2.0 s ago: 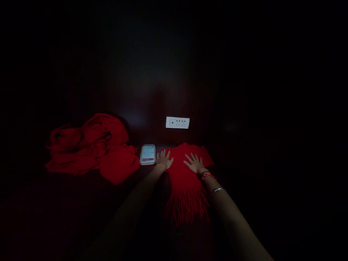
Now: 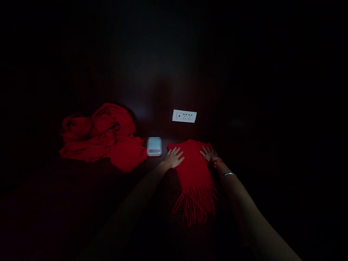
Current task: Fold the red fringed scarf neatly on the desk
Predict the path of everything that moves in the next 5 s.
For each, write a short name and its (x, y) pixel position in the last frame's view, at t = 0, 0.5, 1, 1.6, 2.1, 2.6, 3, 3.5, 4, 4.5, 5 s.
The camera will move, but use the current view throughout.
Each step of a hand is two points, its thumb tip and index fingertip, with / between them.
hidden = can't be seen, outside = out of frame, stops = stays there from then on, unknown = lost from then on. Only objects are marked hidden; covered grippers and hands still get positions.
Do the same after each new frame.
left hand: (184, 158)/(183, 152) (177, 164)/(179, 158) (171, 162)/(174, 154) (143, 180)/(146, 174) (159, 175)/(160, 167) (173, 166)/(174, 162) (174, 169)/(173, 169) (178, 170)/(179, 162) (160, 176)/(159, 162) (113, 172)/(107, 164) (109, 170)/(106, 163)

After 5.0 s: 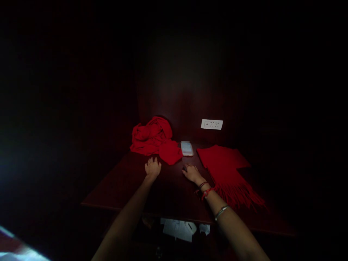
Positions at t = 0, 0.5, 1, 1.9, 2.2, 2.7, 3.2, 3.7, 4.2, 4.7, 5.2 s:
folded red fringed scarf: (225, 168) (223, 165) (224, 169) (228, 168) (224, 161) stops
loose red fringed scarf: (157, 128) (157, 128) (157, 128) (157, 128) (157, 128) (157, 128) (157, 128) (157, 129) (162, 122) (186, 162) (184, 165)
left hand: (159, 163)/(155, 158) (158, 156)/(158, 150) (204, 166)/(206, 162) (205, 166)/(206, 163) (206, 170)/(209, 164) (209, 169)/(210, 162) (149, 151)/(144, 144) (136, 149)/(128, 144) (137, 149)/(129, 143) (168, 160)/(166, 148) (170, 166)/(172, 157)
right hand: (183, 169)/(183, 165) (210, 163)/(210, 164) (233, 171)/(237, 173) (235, 169)/(237, 168) (224, 171)/(226, 166) (223, 168)/(225, 163) (185, 148)/(185, 148) (150, 137)/(146, 128) (174, 109)/(173, 110) (207, 164)/(208, 163) (191, 161)/(190, 160)

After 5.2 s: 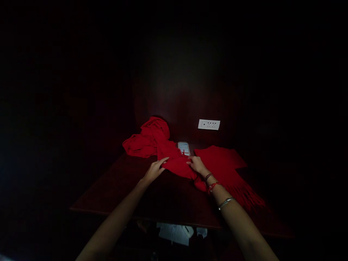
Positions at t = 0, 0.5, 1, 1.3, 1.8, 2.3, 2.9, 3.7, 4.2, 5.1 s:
loose red fringed scarf: (181, 166) (200, 159) (197, 158) (227, 148) (202, 156) (204, 163) (207, 173) (234, 162) (216, 166) (220, 165)
left hand: (166, 167)/(168, 158) (164, 158)/(165, 149) (158, 154)/(153, 145) (160, 152)/(155, 143) (177, 164)/(178, 154) (170, 160)/(170, 150) (175, 168)/(177, 156) (165, 155)/(158, 145) unknown
right hand: (187, 162)/(187, 161) (227, 155)/(226, 148) (184, 153)/(182, 151) (251, 136)/(253, 131) (201, 158)/(204, 147) unknown

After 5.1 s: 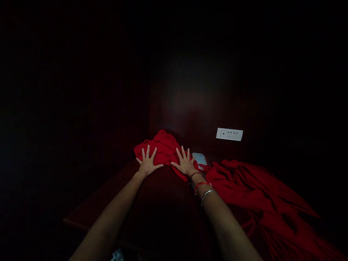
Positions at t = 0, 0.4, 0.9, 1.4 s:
left hand: (163, 165)/(156, 148) (162, 159)/(157, 143) (163, 154)/(158, 141) (161, 157)/(156, 143)
right hand: (172, 162)/(176, 148) (161, 156)/(165, 144) (161, 151)/(164, 144) (162, 154)/(165, 144)

